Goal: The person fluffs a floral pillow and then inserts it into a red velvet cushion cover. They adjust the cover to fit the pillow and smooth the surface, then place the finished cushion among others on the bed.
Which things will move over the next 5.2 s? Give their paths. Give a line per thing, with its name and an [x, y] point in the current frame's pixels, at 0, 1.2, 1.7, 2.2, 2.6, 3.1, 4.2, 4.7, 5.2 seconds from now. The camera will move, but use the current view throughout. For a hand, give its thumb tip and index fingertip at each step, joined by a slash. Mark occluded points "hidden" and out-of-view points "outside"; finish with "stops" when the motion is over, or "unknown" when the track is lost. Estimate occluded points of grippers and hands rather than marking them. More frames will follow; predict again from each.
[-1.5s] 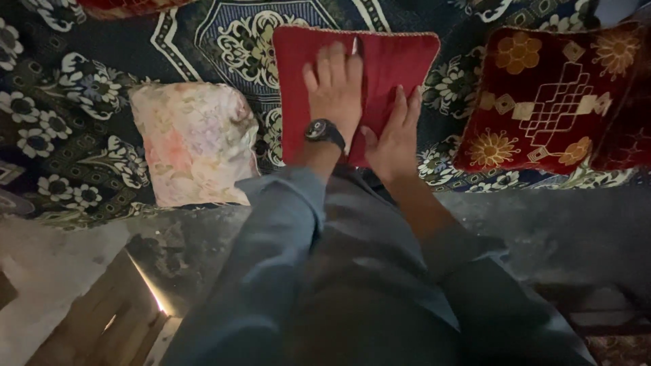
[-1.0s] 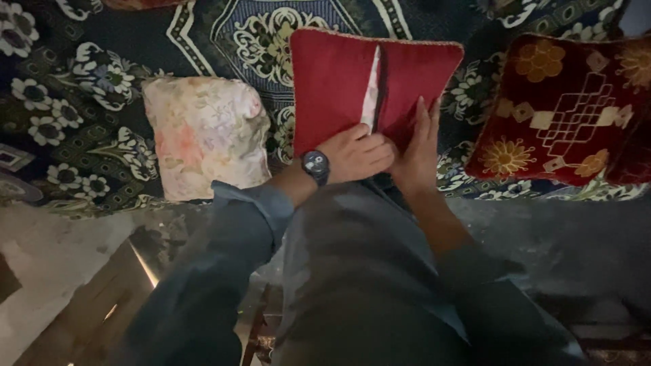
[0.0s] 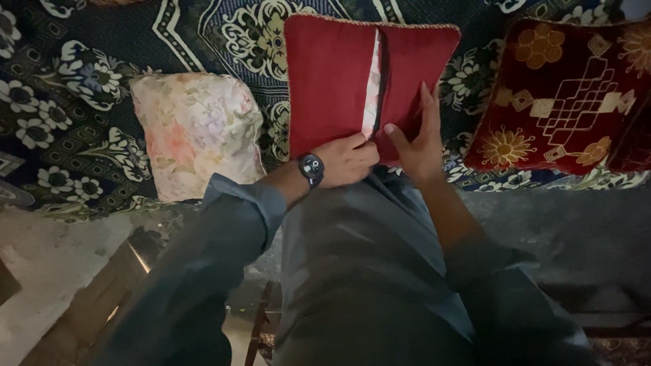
red velvet cushion with zippered cover: [368, 89] [377, 59] [386, 47] [384, 47] [387, 48] [391, 46] [391, 50] [391, 52] [399, 54]
left hand: [359, 169]/[357, 163] [416, 95]/[401, 87] [409, 109]/[419, 80] [409, 102]/[417, 87] [406, 106]/[422, 93] [405, 91]/[402, 79] [397, 84]/[395, 82] [370, 87]/[368, 82] [373, 90]/[374, 87]
right hand: [386, 128]/[424, 84] [450, 95]/[450, 85] [443, 82]/[452, 77] [439, 87]/[449, 90] [439, 89]/[446, 90] [415, 91]/[424, 91] [422, 108]/[422, 105] [424, 105]/[427, 105] [396, 109]/[397, 91]

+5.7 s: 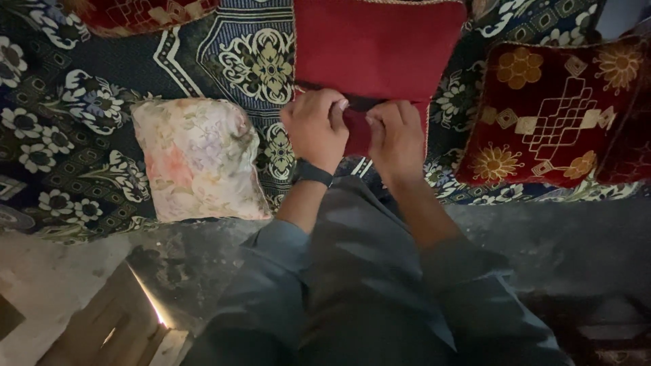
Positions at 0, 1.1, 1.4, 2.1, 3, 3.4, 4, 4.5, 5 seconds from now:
red velvet cushion with zippered cover: [371, 77] [379, 86] [378, 87] [379, 89] [379, 90] [374, 91] [379, 76] [392, 60] [392, 70]
left hand: [341, 101]/[341, 100] [327, 106]/[326, 104] [322, 106]/[321, 101] [313, 99]/[308, 99] [311, 104]/[310, 95] [328, 108]/[304, 100] [367, 103]/[358, 18] [379, 127]/[385, 21] [384, 64]/[385, 32]
right hand: [375, 120]/[374, 115] [356, 133]/[363, 114] [347, 124]/[344, 120] [351, 130]/[345, 122] [339, 136]/[328, 116] [458, 25]/[472, 14] [373, 110]/[402, 44] [384, 131]/[401, 29] [373, 106]/[392, 53]

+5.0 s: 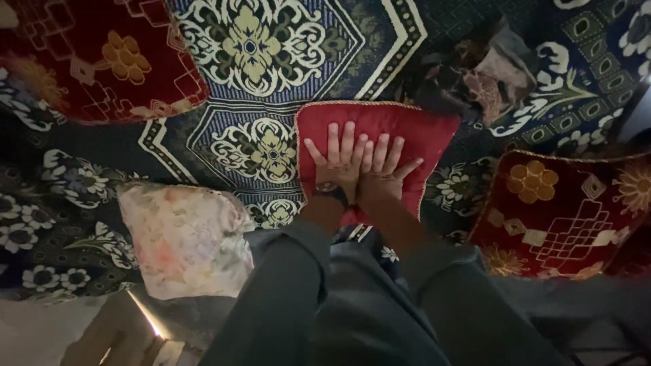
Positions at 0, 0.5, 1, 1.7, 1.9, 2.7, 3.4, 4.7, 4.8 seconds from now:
red velvet cushion with zippered cover: [370, 161] [373, 169] [365, 186] [391, 252] [360, 242] [355, 201] [357, 191] [360, 226] [359, 231]
crumpled dark patterned cloth: [478, 79] [478, 79] [478, 79] [478, 79] [478, 79] [478, 79] [478, 79] [462, 77] [447, 78]
left hand: [361, 157]/[363, 132] [365, 157]/[368, 137] [343, 236]/[338, 172] [193, 267]/[254, 230] [242, 231]/[260, 221] [333, 254]/[349, 180] [332, 246]/[346, 159] [330, 220]/[322, 173] [336, 228]/[334, 190]
right hand: [352, 186]/[372, 140] [354, 194]/[374, 145] [360, 245]/[396, 167] [582, 265]/[514, 234] [473, 285]/[465, 258] [348, 260]/[377, 180] [343, 234]/[376, 154] [435, 104]/[475, 71] [429, 103]/[446, 98]

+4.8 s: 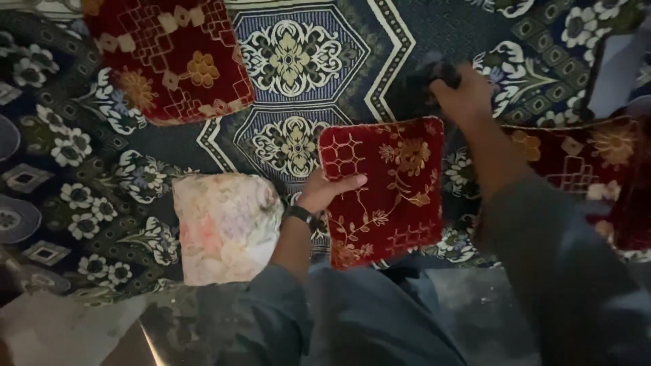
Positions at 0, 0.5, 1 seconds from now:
red velvet cushion with zippered cover: [382, 190] [364, 202] hidden
crumpled dark patterned cloth: [448, 81] [603, 288] hidden
left hand: [362, 181]/[358, 160] [340, 235]/[323, 183] unknown
right hand: [432, 86]/[446, 84] [548, 221]/[620, 179] unknown

